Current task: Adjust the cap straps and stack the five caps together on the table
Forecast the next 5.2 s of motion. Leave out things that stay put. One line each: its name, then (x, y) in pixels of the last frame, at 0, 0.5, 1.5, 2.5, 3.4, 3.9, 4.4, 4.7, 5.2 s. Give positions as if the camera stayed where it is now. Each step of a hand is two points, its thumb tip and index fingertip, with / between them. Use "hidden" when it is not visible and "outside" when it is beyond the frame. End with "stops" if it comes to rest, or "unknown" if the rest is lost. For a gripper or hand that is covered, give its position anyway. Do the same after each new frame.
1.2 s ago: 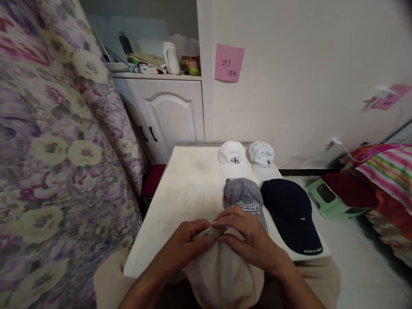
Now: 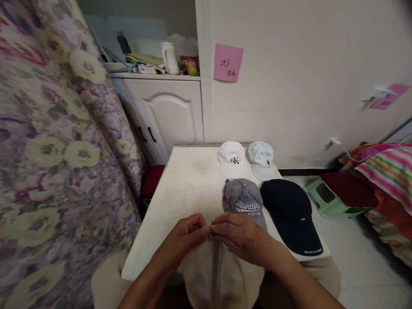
beige baseball cap: (220, 275) (219, 273) (219, 276) (220, 279) (221, 276) (220, 282) (222, 280) (224, 275) (215, 262)
left hand: (212, 227)/(204, 236) (209, 218)/(202, 229) (216, 237)/(212, 244) (219, 232)/(215, 239) (215, 231)/(211, 241) (217, 239)/(218, 242) (216, 239)/(214, 234) (209, 244)/(212, 237) (189, 209)/(188, 203)
right hand: (217, 236)/(209, 233) (218, 229)/(209, 227) (221, 232)/(223, 234) (216, 237)/(218, 232) (224, 222)/(223, 232) (221, 230)/(220, 236) (222, 227)/(227, 236) (245, 218)/(244, 226) (256, 239)/(243, 237)

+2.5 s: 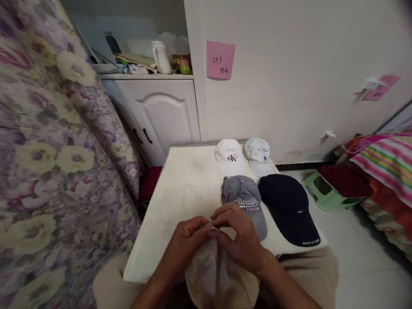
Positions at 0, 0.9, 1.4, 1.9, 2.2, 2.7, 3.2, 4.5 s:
beige baseball cap: (219, 275) (219, 271) (218, 276) (221, 275) (222, 270) (213, 258) (210, 227) (192, 232)
left hand: (216, 229)/(213, 236) (213, 229)/(209, 238) (215, 236)/(216, 239) (213, 236)/(212, 231) (207, 242)/(210, 234) (186, 208)/(184, 202) (188, 195)/(192, 194) (173, 207)/(180, 201)
right hand: (214, 234)/(216, 228) (221, 219)/(220, 228) (218, 227)/(217, 233) (220, 224)/(225, 233) (242, 215)/(242, 222) (254, 234)/(241, 233) (233, 195)/(229, 192) (214, 231)/(208, 225)

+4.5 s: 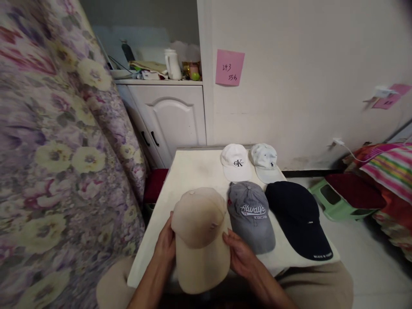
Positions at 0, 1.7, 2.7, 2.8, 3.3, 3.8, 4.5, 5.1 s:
beige baseball cap: (201, 238) (192, 166) (196, 172) stops
gray Always cap: (250, 215) (250, 215) (250, 215) (250, 215) (250, 215) (250, 215) (249, 216) (253, 225)
left hand: (181, 211)/(188, 205) (188, 180)/(184, 175) (188, 188)/(190, 187) (189, 190)/(192, 189) (191, 189)/(193, 188) (191, 190)/(194, 189) (230, 208)/(234, 208) (236, 208)/(240, 212)
right hand: (223, 238)/(215, 231) (207, 249)/(204, 248) (211, 258)/(209, 253) (215, 260)/(214, 255) (258, 248)/(254, 255) (247, 260)/(245, 268) (273, 230)/(271, 224) (278, 213)/(268, 212)

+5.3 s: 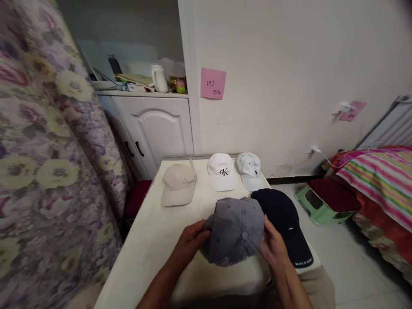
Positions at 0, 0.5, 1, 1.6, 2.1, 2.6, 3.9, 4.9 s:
gray Always cap: (234, 231) (237, 257) (236, 280) (232, 305) (228, 307) (225, 297) (222, 302) (217, 293)
left hand: (212, 231)/(216, 235) (200, 240)/(202, 240) (211, 251)/(211, 256) (221, 260)/(219, 262) (221, 260)/(222, 261) (216, 249)/(213, 253) (220, 253)/(214, 256) (216, 244)/(209, 247)
right hand: (263, 218)/(258, 214) (276, 245)/(265, 233) (268, 266)/(261, 263) (246, 279)/(240, 264) (228, 267)/(225, 252) (222, 261)/(224, 247) (217, 266)/(223, 251) (223, 251)/(213, 249)

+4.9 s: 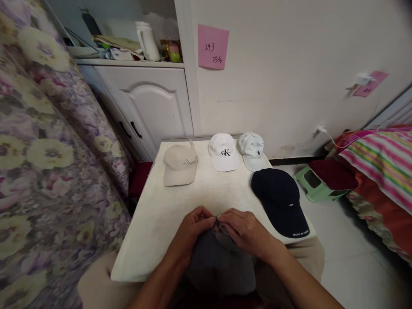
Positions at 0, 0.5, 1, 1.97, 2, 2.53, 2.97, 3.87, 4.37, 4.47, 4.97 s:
gray Always cap: (221, 261) (220, 258) (220, 257) (204, 230) (204, 229) (227, 231) (225, 231) (189, 164) (171, 151) (171, 152) (174, 158)
left hand: (219, 219)/(212, 222) (217, 219)/(214, 215) (215, 223)/(213, 218) (186, 181)/(181, 178) (186, 179)/(181, 176) (202, 196)/(199, 192) (201, 232)/(205, 227) (171, 165)/(176, 156) (162, 157)/(160, 149) (162, 161)/(160, 154) (165, 171)/(164, 166)
right hand: (225, 226)/(215, 223) (226, 211)/(225, 212) (223, 217)/(227, 222) (231, 269)/(228, 260) (230, 264)/(228, 259) (248, 212)/(246, 212) (246, 220)/(242, 216) (234, 215)/(232, 214) (232, 214)/(230, 215) stops

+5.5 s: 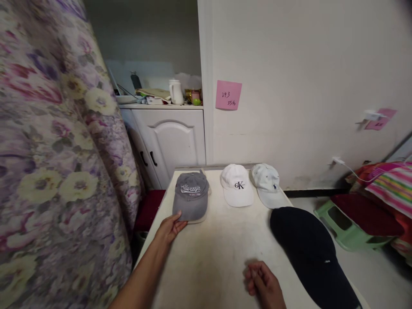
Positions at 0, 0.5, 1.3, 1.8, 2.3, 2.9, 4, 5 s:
dark navy baseball cap: (309, 254) (309, 254) (309, 254) (309, 254) (309, 254) (309, 254) (309, 254) (244, 254)
left hand: (182, 213)/(182, 209) (183, 216)/(181, 215) (183, 219)/(183, 222) (185, 217)/(186, 215) (187, 218)/(184, 211) (187, 219)/(184, 217) (196, 231)/(195, 228) (218, 228)/(220, 227)
right hand: (252, 268)/(249, 270) (249, 269)/(247, 271) (250, 270)/(247, 272) (248, 271)/(245, 273) (249, 270)/(246, 273) (255, 271)/(252, 274) (350, 304)/(347, 301) outside

